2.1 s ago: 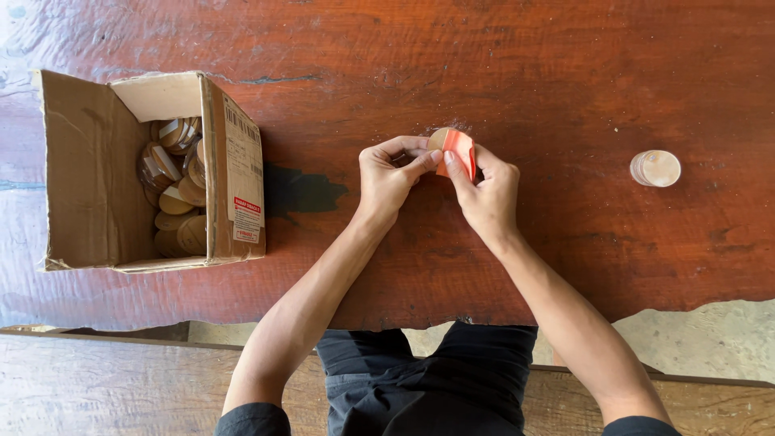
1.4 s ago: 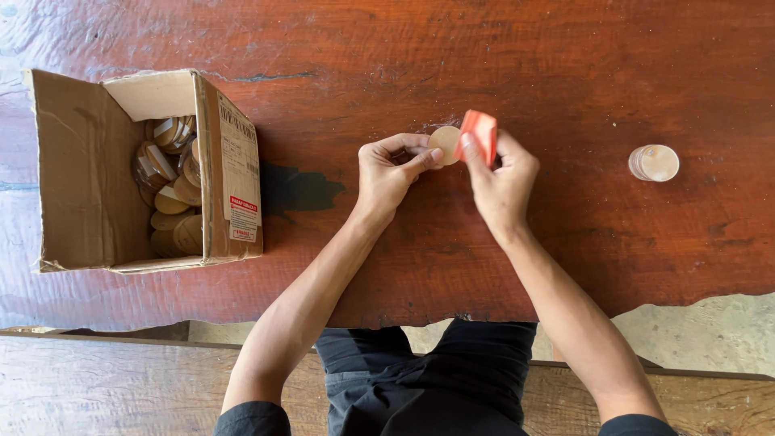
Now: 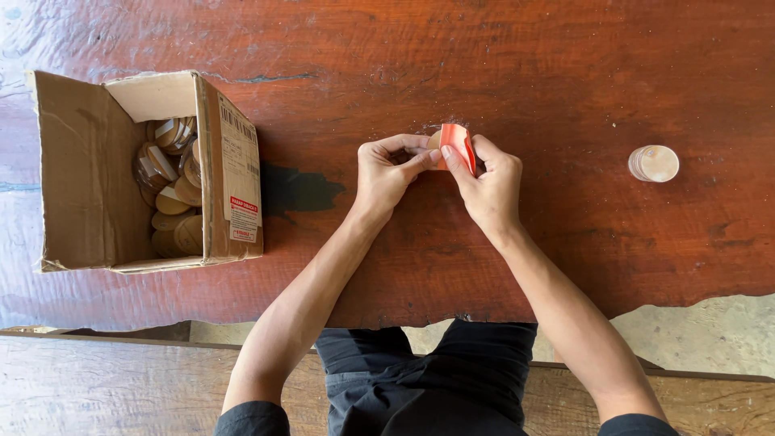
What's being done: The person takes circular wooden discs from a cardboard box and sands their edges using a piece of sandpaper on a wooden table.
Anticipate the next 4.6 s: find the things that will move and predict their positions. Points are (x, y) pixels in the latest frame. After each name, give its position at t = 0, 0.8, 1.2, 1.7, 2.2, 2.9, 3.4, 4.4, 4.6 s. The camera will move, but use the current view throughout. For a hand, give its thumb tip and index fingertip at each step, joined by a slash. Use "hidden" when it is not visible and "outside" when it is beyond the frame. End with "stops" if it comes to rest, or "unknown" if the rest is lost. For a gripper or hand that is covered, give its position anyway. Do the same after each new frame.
folded orange sandpaper: (457, 144) (463, 140) (474, 135) (458, 145) (456, 145) (474, 136) (460, 138) (453, 142) (471, 136)
right hand: (449, 144)/(463, 164) (455, 142)/(468, 160) (463, 138)/(475, 158) (453, 143)/(468, 164) (448, 144)/(466, 166) (464, 135)/(477, 159) (455, 139)/(466, 161) (449, 143)/(465, 167) (464, 135)/(477, 162)

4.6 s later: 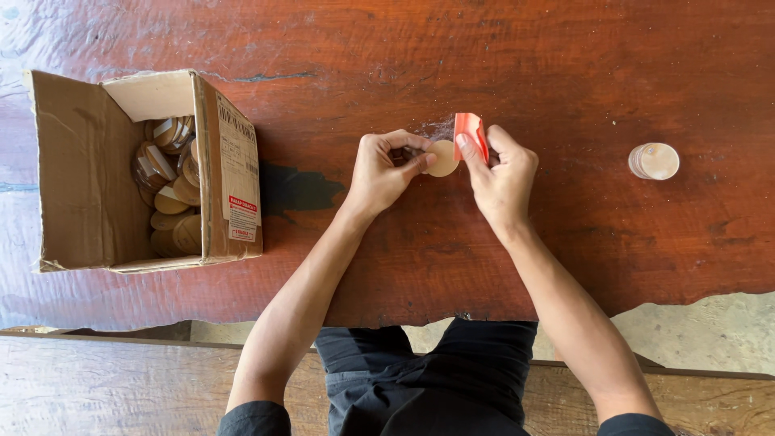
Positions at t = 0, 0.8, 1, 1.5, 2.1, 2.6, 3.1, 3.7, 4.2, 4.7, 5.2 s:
folded orange sandpaper: (470, 134) (461, 138) (441, 152) (446, 146) (458, 140) (444, 149) (451, 142) (467, 140) (457, 146) (443, 154) (441, 156)
round wooden disc: (441, 159) (439, 166) (435, 174) (438, 171) (439, 166) (436, 171) (432, 157) (435, 151) (435, 148) (435, 141) (436, 137)
left hand: (437, 156)/(434, 149) (433, 165)/(434, 157) (433, 169)/(432, 160) (433, 168)/(434, 162) (432, 164)/(434, 158) (434, 165)/(435, 157) (430, 154)/(429, 148) (430, 149)/(427, 143) (430, 146)/(427, 140) (427, 143)/(423, 136) (426, 141)/(420, 135)
right hand: (463, 133)/(476, 160) (454, 140)/(474, 167) (434, 153)/(459, 175) (437, 151)/(463, 174) (449, 143)/(469, 167) (442, 148)/(461, 174) (446, 145)/(458, 169) (462, 138)/(468, 162) (450, 145)/(458, 168) (439, 151)/(447, 172) (432, 154)/(441, 178)

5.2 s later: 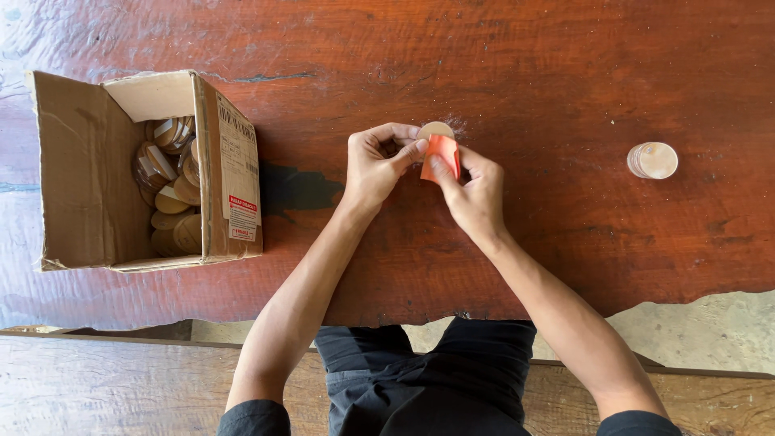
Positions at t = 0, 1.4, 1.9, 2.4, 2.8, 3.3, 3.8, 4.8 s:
folded orange sandpaper: (441, 156) (480, 124) (469, 137) stops
round wooden disc: (436, 137) (518, 138) (678, 162) (662, 165) stops
left hand: (426, 141)/(420, 135) (498, 133)/(498, 117) (667, 155)/(681, 148) (654, 150)/(653, 146) (577, 160)/(586, 154) (176, 172)/(186, 173) (197, 186)/(188, 171) (134, 168)/(133, 148)
right hand: (432, 154)/(441, 178) (460, 144)/(472, 166) (463, 141)/(471, 161) (461, 145)/(469, 166) (472, 152)/(484, 170) (467, 144)/(479, 175) stops

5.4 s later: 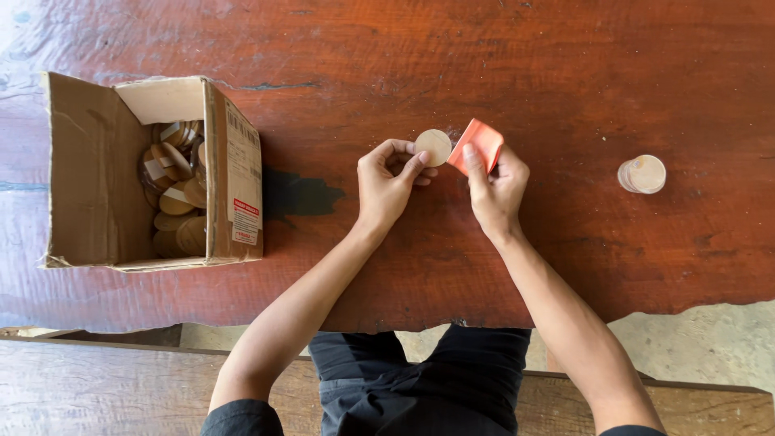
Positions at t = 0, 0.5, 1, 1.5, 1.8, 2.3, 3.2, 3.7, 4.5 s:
folded orange sandpaper: (477, 145) (458, 158) (456, 159) (449, 167) (462, 155) (455, 160) (459, 156) (448, 164) (466, 152)
right hand: (473, 145)/(476, 170) (450, 158)/(458, 183) (449, 162)/(452, 181) (443, 166)/(445, 184) (454, 158)/(456, 181) (448, 163)/(454, 188) (451, 159)/(452, 176) (439, 163)/(443, 181) (457, 154)/(462, 177)

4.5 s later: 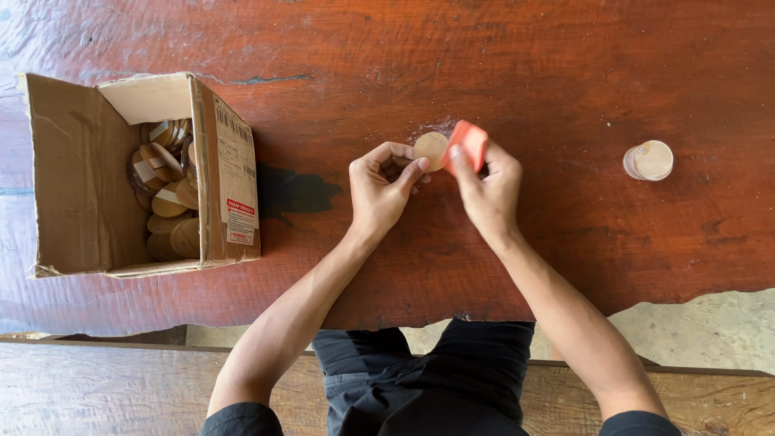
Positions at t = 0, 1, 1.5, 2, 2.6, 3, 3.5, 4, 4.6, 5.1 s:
folded orange sandpaper: (466, 145) (445, 158) (447, 155) (464, 144) (465, 145) (467, 143) (462, 144) (447, 154) (470, 138) (469, 140)
right hand: (457, 148)/(463, 171) (441, 159)/(450, 177) (442, 158)/(452, 176) (451, 150)/(462, 170) (456, 148)/(463, 170) (460, 144)/(466, 167) (456, 147)/(464, 170) (444, 153)/(457, 176) (459, 144)/(469, 166) (460, 143)/(466, 163)

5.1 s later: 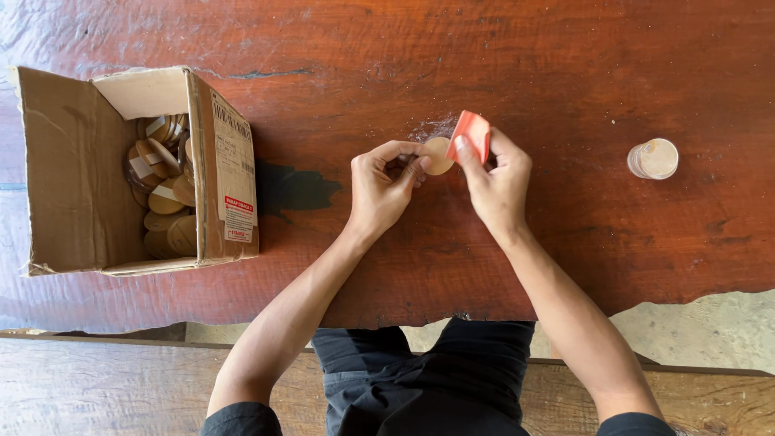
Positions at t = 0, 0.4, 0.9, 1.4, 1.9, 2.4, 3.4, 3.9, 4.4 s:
folded orange sandpaper: (471, 136) (470, 134) (456, 143) (445, 150) (452, 142) (465, 135) (445, 145) (439, 152) (445, 148)
round wooden disc: (437, 155) (436, 155) (435, 158) (432, 162) (434, 161) (436, 161) (438, 169) stops
right hand: (462, 139)/(467, 159) (460, 140)/(467, 161) (448, 146)/(461, 168) (441, 151)/(456, 172) (445, 148)/(459, 170) (451, 144)/(466, 160) (441, 148)/(459, 157) stops

